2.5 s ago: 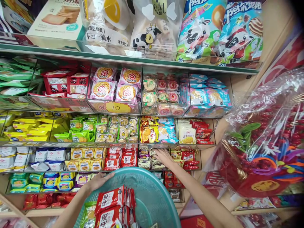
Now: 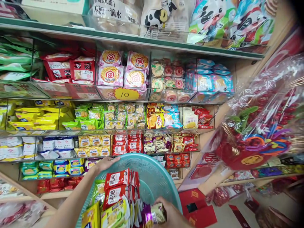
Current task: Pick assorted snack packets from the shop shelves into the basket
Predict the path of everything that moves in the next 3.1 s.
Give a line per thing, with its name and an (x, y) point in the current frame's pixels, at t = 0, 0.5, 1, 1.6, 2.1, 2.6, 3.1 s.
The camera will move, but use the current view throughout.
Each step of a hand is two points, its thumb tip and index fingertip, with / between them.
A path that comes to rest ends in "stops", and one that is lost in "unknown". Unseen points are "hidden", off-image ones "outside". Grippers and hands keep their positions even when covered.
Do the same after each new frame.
teal plastic basket: (131, 198) (132, 193) (133, 194) (136, 192) (134, 195) (132, 202) (130, 219)
purple and cream snack packet: (154, 214) (152, 212) (155, 209) (157, 205) (155, 203) (153, 208) (154, 211)
right hand: outside/(154, 211) (155, 224)/(152, 209) unknown

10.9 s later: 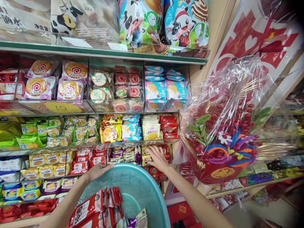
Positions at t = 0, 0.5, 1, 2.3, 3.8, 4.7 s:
teal plastic basket: (123, 205) (125, 200) (126, 207) (123, 213) (124, 199) (124, 208)
purple and cream snack packet: (138, 220) (143, 213) (143, 221) (141, 222) (142, 210) (141, 216)
gold and red snack packet: (147, 151) (147, 151) (147, 151) (147, 151) (149, 151) (151, 157)
left hand: (114, 166)/(109, 178) (118, 164)/(114, 176) (120, 166)/(116, 176) (117, 166)/(113, 177) (117, 162)/(114, 174) (119, 162)/(116, 172)
right hand: (149, 161)/(146, 149) (152, 162)/(149, 151) (150, 163)/(147, 152) (149, 163)/(149, 155) (152, 161)/(151, 156) (158, 162)/(154, 159)

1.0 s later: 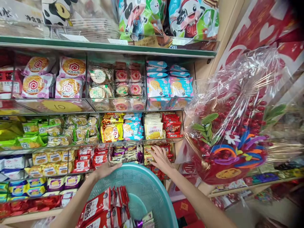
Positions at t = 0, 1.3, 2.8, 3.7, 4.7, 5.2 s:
teal plastic basket: (127, 206) (124, 213) (125, 198) (126, 207) (123, 212) (119, 227)
purple and cream snack packet: (145, 220) (143, 222) (144, 210) (143, 215) (140, 221) (139, 224)
gold and red snack packet: (148, 150) (148, 150) (150, 150) (153, 156) (131, 196) (131, 198)
left hand: (121, 165)/(117, 174) (118, 165)/(114, 176) (118, 161)/(116, 172) (120, 161)/(117, 171) (118, 163)/(110, 173) (115, 168)/(105, 175)
right hand: (151, 161)/(149, 151) (151, 162)/(150, 153) (154, 160)/(153, 155) (160, 161)/(156, 158) (130, 197)/(134, 193) (130, 195)/(135, 192)

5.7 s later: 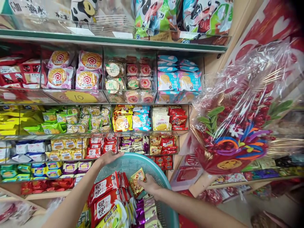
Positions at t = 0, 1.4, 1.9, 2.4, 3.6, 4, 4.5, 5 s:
teal plastic basket: (130, 198) (129, 199) (129, 198) (129, 195) (129, 185) (130, 180) stops
purple and cream snack packet: (146, 203) (147, 201) (148, 202) (147, 200) (144, 191) (144, 188) stops
gold and red snack packet: hidden (138, 180) (136, 180) hidden (135, 175) stops

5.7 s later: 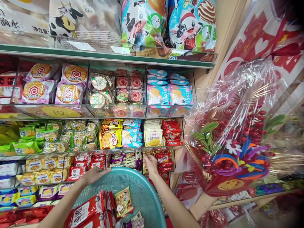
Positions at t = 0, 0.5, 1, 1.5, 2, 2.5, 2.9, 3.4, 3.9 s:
teal plastic basket: (118, 208) (117, 211) (117, 210) (116, 209) (117, 211) (117, 220) (115, 217) (118, 223) (121, 217)
purple and cream snack packet: (134, 220) (134, 223) (134, 222) (135, 222) (134, 223) (134, 227) outside outside outside
gold and red snack packet: (123, 202) (123, 204) (123, 204) (123, 205) (123, 205) (124, 205) (122, 207) (125, 212) (127, 215)
gold and red snack packet: hidden hidden hidden (150, 155) (151, 156) (151, 161) (164, 188) (129, 197) (124, 200)
left hand: (111, 170)/(101, 181) (110, 172)/(99, 182) (109, 172)/(102, 182) (110, 172)/(102, 183) (108, 172)/(100, 183) (111, 173)/(101, 182) (110, 172)/(101, 182) (114, 172)/(107, 180) (115, 172)/(108, 181)
right hand: (145, 154)/(145, 156) (143, 152)/(144, 154) (142, 150)/(144, 153) (147, 156)/(148, 157) (153, 162)/(155, 163) (154, 170)/(157, 170) (175, 201)/(181, 200) (140, 209)/(140, 206) (131, 211)/(131, 208)

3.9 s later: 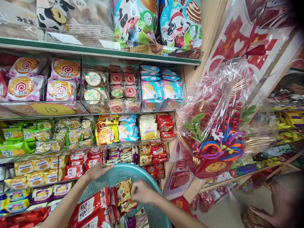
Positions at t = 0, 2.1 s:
teal plastic basket: (121, 206) (122, 195)
purple and cream snack packet: (137, 216) (141, 206)
right hand: (131, 199)/(131, 197) (145, 152)/(144, 147)

